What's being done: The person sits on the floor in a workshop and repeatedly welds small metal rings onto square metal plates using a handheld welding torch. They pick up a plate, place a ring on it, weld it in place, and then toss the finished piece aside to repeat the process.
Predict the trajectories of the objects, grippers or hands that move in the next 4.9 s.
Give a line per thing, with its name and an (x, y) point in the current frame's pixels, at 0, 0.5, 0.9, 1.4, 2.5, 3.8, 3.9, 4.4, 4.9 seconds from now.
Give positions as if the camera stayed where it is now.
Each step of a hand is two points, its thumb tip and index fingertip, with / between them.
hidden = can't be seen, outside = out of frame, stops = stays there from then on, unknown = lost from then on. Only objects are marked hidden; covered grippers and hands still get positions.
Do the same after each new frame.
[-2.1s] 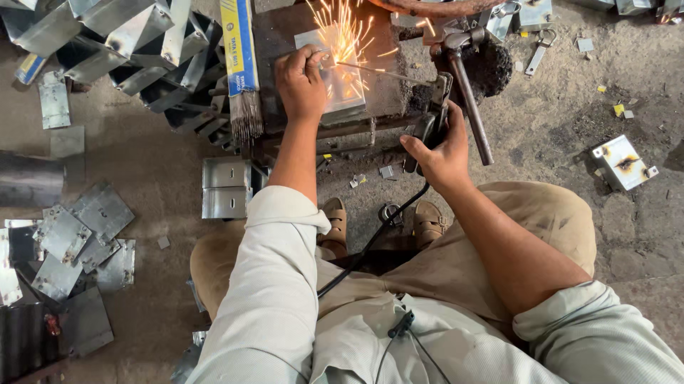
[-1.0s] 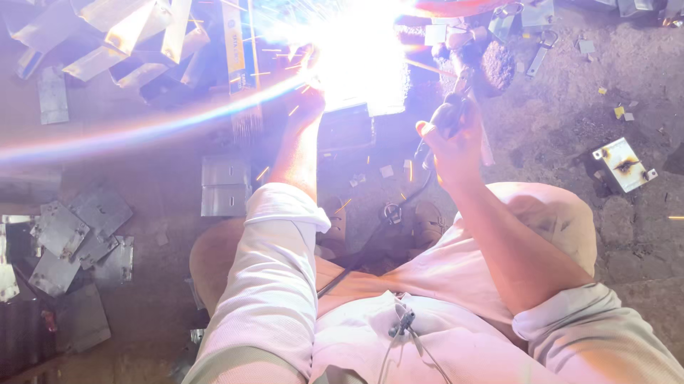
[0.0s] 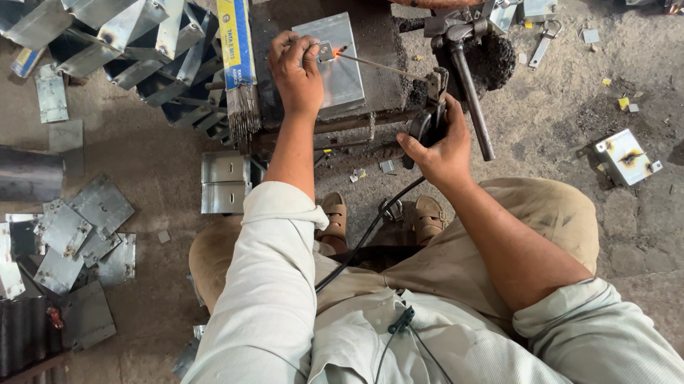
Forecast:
black welding electrode holder with cable: (430, 119) (426, 119) (423, 117) (429, 115) (512, 132) (623, 215) (603, 220) (620, 214) (645, 206)
rectangular metal box plate with ring fitted: (332, 62) (331, 60) (329, 61) (334, 62) (321, 80) (354, 69) (343, 74) (348, 73) (349, 70)
hammer with steel handle: (467, 87) (467, 87) (467, 87) (467, 87) (467, 87) (467, 87) (467, 87) (467, 87) (471, 51)
left hand: (315, 47)/(314, 45) (311, 50)/(312, 43) (309, 49)/(307, 42) (307, 49)/(306, 42) (293, 108)/(300, 98) (334, 78)/(294, 3) (342, 93)/outside (330, 95)/(333, 8) (332, 94)/(329, 2)
right hand: (402, 137)/(433, 97) (400, 139)/(429, 98) (397, 139)/(424, 100) (399, 136)/(430, 97) (468, 108)/(492, 87) (630, 197)/(608, 196) (599, 202)/(575, 208) (563, 97)/(586, 77) (473, 104)/(474, 73)

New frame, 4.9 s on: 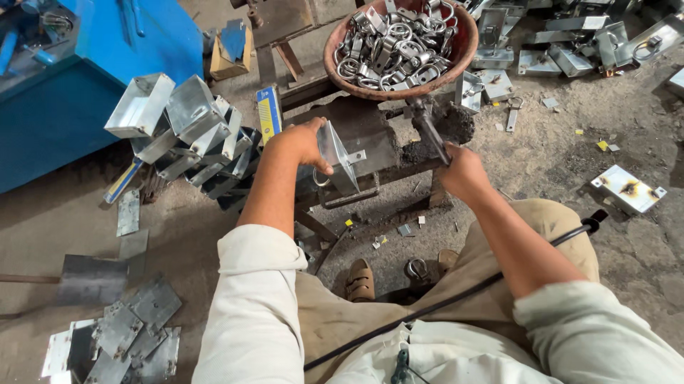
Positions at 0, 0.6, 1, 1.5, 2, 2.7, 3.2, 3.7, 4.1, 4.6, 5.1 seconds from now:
black welding electrode holder with cable: (596, 219) (596, 219) (596, 219) (596, 219) (601, 186) (607, 138) (425, 153) (412, 160) stops
rectangular metal box plate with ring fitted: (338, 157) (335, 156) (333, 163) (308, 129) (297, 157) (339, 162) (339, 161) (338, 157) stops
hammer with steel handle: (430, 130) (364, 137) (392, 150) (429, 137) (441, 138) stops
left hand: (326, 175)/(319, 116) (326, 177)/(317, 118) (324, 182)/(318, 119) (273, 143)/(278, 126) (285, 193)/(326, 174) (318, 200)/(299, 153) stops
right hand: (447, 169)/(442, 146) (394, 179)/(388, 154) (421, 181)/(413, 155) (449, 174)/(442, 150) (538, 173)/(567, 157) (620, 154)/(628, 134) (410, 173)/(427, 159) (399, 184)/(414, 163) stops

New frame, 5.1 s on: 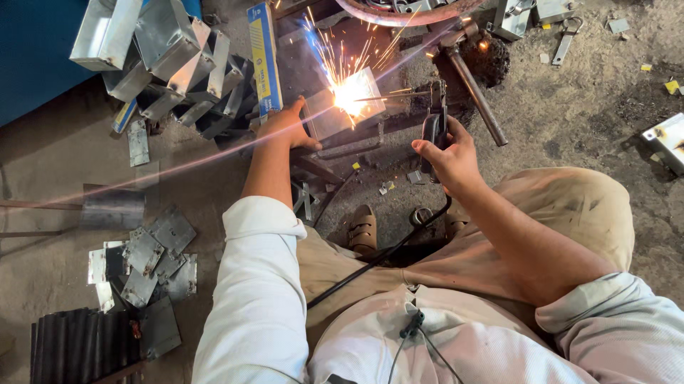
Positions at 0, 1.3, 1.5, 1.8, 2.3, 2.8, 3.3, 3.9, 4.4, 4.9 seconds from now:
black welding electrode holder with cable: (435, 124) (258, 264) (247, 264) (246, 264) (230, 264) (228, 265) (222, 270) (323, 189) outside (645, 222)
rectangular metal box plate with ring fitted: (344, 105) (334, 133) (334, 133) (334, 133) (334, 133) (334, 133) (334, 133) (334, 133) (352, 115) (294, 94)
left hand: (318, 151)/(299, 95) (433, 221)/(436, 202) (435, 214)/(439, 194) (437, 212)/(445, 191) (436, 214)/(445, 191) (431, 217)/(429, 197) (432, 216)/(427, 194) (432, 215)/(429, 190) (353, 156)/(314, 102) (321, 127)/(296, 84)
right hand: (418, 144)/(428, 123) (366, 230)/(354, 215) (361, 226)/(346, 210) (361, 222)/(347, 205) (357, 217)/(344, 199) (360, 214)/(346, 195) (359, 214)/(345, 194) (435, 143)/(434, 103) outside (625, 214)/(614, 216)

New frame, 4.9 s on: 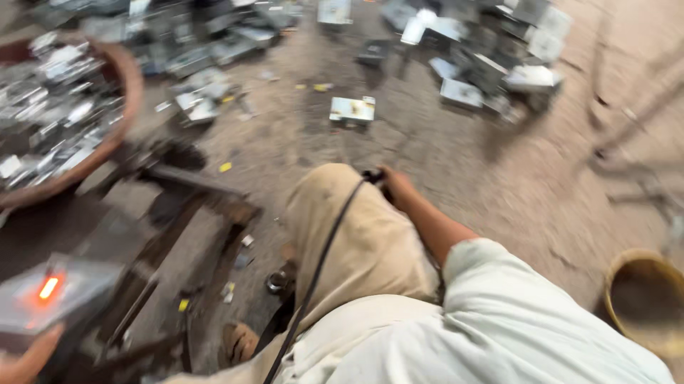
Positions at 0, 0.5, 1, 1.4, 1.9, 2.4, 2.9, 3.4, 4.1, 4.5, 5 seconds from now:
rectangular metal box plate with ring fitted: (51, 292) (334, 77) (428, 97) hidden hidden hidden hidden hidden hidden hidden hidden
rectangular metal box plate with slot: hidden hidden hidden hidden outside outside outside (156, 286) hidden hidden (171, 297)
left hand: (117, 293)/(51, 280) (299, 148)/(255, 96) (177, 321)/(155, 309) outside outside outside outside (223, 282)/(208, 283) (161, 141)/(144, 123) (140, 122)/(139, 118) (94, 174)/(100, 169)
right hand: (382, 172)/(379, 177) (372, 161)/(376, 179) (364, 152)/(367, 174) (328, 150)/(332, 161) (300, 159)/(307, 171) (280, 170)/(294, 182) (227, 215)/(244, 218) (211, 249)/(222, 247) (207, 275)/(196, 241) (223, 259)/(211, 233) (215, 249)/(209, 230)

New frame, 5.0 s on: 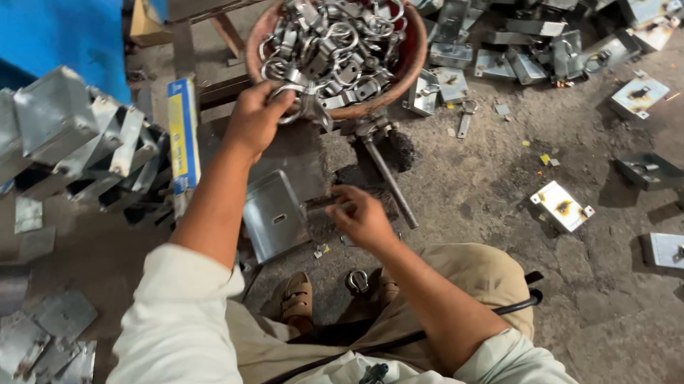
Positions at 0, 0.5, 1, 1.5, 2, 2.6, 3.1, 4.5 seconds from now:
black welding electrode holder with cable: (533, 278) hidden hidden hidden hidden hidden hidden (416, 196)
hammer with steel handle: (384, 171) (362, 157) (357, 153) (322, 137) (286, 229) (332, 181) (358, 168) (368, 188)
rectangular metal box plate with slot: (275, 215) (275, 215) (275, 215) (275, 215) (275, 215) (269, 215) (243, 186) (260, 177)
steel ring with flat tab: (297, 105) (238, 193) (251, 191) (257, 194) (252, 195) (256, 202) (238, 181) (255, 169)
left hand: (295, 97)/(299, 94) (233, 178)/(235, 181) (245, 175)/(245, 176) (250, 177)/(252, 177) (250, 182)/(247, 175) (244, 191)/(239, 183) (262, 230)/(250, 219) (247, 165)/(244, 163)
right hand: (328, 210)/(333, 190) (369, 185)/(381, 162) (379, 191)/(384, 170) (358, 202)/(357, 181) (327, 261)/(327, 243) (370, 214)/(375, 191) (383, 206)/(383, 183) (479, 162)/(461, 150)

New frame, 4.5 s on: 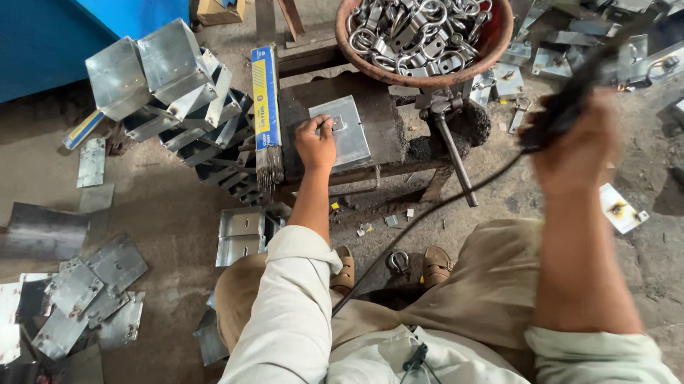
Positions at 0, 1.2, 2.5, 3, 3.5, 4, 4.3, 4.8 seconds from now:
black welding electrode holder with cable: (561, 110) (421, 158) (410, 160) (416, 156) (409, 156) (407, 156) (407, 149) (420, 149)
left hand: (330, 121)/(327, 119) (330, 120)/(327, 118) (326, 119)/(324, 113) (328, 116)/(324, 114) (326, 116)/(323, 114) (327, 116)/(323, 113) (322, 113)/(320, 111) (311, 120)/(303, 112)
right hand: (595, 104)/(570, 98) (397, 176)/(419, 151) (389, 178)/(408, 153) (390, 172)/(415, 145) (387, 174)/(410, 147) (386, 174)/(407, 145) (385, 168)/(408, 139) (397, 163)/(416, 143)

